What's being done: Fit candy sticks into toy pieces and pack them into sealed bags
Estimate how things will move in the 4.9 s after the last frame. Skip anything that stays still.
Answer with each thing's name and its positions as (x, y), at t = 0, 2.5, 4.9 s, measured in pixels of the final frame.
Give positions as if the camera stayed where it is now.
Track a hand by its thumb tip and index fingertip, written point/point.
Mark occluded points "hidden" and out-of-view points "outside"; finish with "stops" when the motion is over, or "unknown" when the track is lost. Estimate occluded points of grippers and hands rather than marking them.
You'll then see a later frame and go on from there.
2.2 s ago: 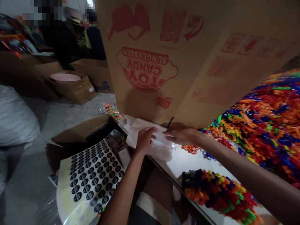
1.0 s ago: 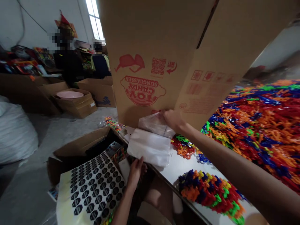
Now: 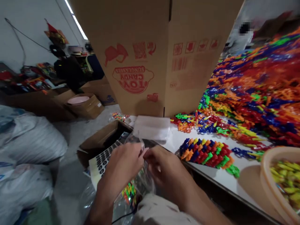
clear plastic bag: (140, 159) (138, 190) (113, 185)
left hand: (143, 150)/(140, 160) (129, 182)/(119, 198) (99, 178)/(93, 195)
right hand: (151, 162)/(145, 162) outside unknown

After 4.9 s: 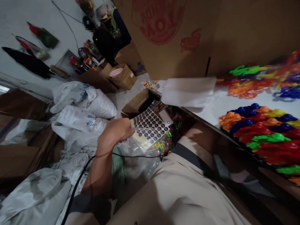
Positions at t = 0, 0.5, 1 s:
clear plastic bag: (141, 137) (148, 145) (147, 159)
tray full of colorful toys: (265, 137) (215, 153) (186, 162)
left hand: (130, 131)/(126, 140) (140, 133)/(137, 141) (152, 133)/(145, 141)

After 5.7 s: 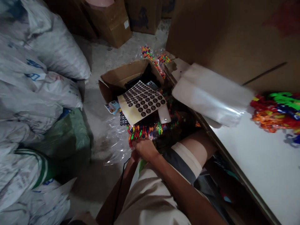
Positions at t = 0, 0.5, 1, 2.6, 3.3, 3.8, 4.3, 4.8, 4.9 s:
clear plastic bag: (143, 133) (141, 137) (141, 139) (161, 142) hidden hidden hidden hidden hidden
tray full of colorful toys: (144, 133) (141, 136) (142, 138) (169, 137) stops
right hand: (134, 151)/(134, 146) (149, 160)/(146, 161) (151, 138)/(150, 133) (267, 148)/(256, 145) (252, 97)/(240, 97) (254, 97)/(240, 96) (254, 103)/(234, 101) (263, 101)/(234, 101) (261, 101)/(233, 101)

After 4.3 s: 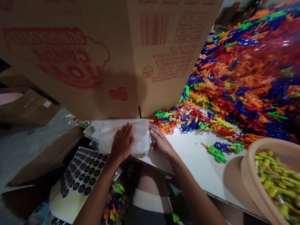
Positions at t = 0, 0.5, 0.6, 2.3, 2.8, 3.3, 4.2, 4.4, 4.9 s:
red toy with candy stick: hidden hidden hidden hidden (180, 117) (207, 139) (191, 152) (190, 149) (180, 150)
right hand: (148, 130)/(145, 129) (149, 128)/(145, 129) (148, 128)/(145, 129) (180, 146)/(176, 149) (175, 121)/(178, 121) (195, 143)/(195, 146) (184, 152)/(181, 153) (182, 151)/(181, 154) (179, 152)/(175, 152)

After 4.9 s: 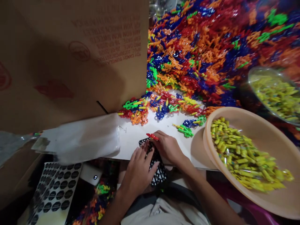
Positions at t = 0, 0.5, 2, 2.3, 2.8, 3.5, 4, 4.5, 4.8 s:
black perforated tray: (154, 162) (158, 163) (169, 154) (169, 155) (169, 158) (162, 157) (155, 143) (159, 141) (160, 142)
red toy with candy stick: (152, 137) (149, 134) (149, 147) (149, 148) (151, 146) (151, 145) (143, 143) (146, 149) (148, 150)
green toy with candy stick: (185, 131) hidden (158, 153) (155, 156) (150, 152) (153, 152) (147, 149) (151, 156) (153, 157)
blue toy with candy stick: hidden hidden hidden hidden hidden hidden (176, 128) (164, 156) (159, 165)
left hand: (154, 159)/(153, 147) (155, 136)/(151, 138) (149, 154)/(150, 152) (148, 155)/(151, 152) (145, 161)/(152, 151) (151, 147)/(152, 138) (145, 155)/(139, 136) (146, 159)/(143, 144) (144, 160)/(143, 144)
right hand: (151, 140)/(148, 140) (177, 125)/(175, 127) (152, 160)/(149, 159) (153, 163)/(148, 161) (152, 159)/(148, 160) (147, 110)/(146, 107) (163, 136)/(166, 137) (156, 164)/(152, 164) (158, 165)/(151, 165)

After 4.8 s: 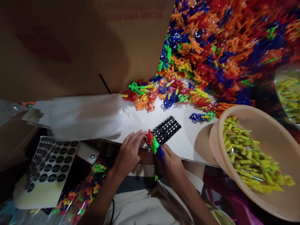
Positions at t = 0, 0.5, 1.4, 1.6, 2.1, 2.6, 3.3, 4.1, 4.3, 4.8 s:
black perforated tray: (164, 132) (161, 134) (157, 152) (158, 154) (159, 155) (159, 155) (158, 154) (160, 139) (162, 138) (162, 138)
red toy with candy stick: (150, 137) (152, 136) (145, 133) (146, 132) (146, 132) (147, 132) (151, 128) (139, 128) (140, 131) (140, 132)
green toy with candy stick: (155, 145) (157, 144) (142, 140) (141, 139) (141, 140) (140, 140) (148, 135) (137, 138) (139, 142) (139, 143)
blue toy with candy stick: (160, 154) (164, 153) (138, 148) (137, 148) (137, 148) (138, 149) (146, 141) (138, 147) (142, 151) (142, 152)
green toy with candy stick: hidden hidden (158, 136) (155, 135) (152, 136) (151, 135) (155, 131) (144, 129) (145, 131) (146, 131)
blue toy with candy stick: hidden hidden hidden hidden hidden hidden hidden (156, 133) (150, 137) (148, 139)
left hand: (144, 147)/(147, 131) (157, 150)/(147, 129) (141, 142)/(143, 130) (140, 140)/(143, 130) (140, 140)/(144, 131) (141, 143)/(144, 132) (146, 136)/(151, 124) (134, 145)/(136, 125) (134, 148)/(138, 129) (141, 148)/(139, 132)
right hand: (159, 154)/(152, 153) (162, 115)/(158, 113) (150, 137)/(149, 137) (149, 136)/(148, 138) (150, 138)/(149, 139) (148, 137)/(149, 139) (152, 88)/(150, 91) (148, 142)/(147, 145) (149, 143)/(145, 144) (147, 142)/(145, 144)

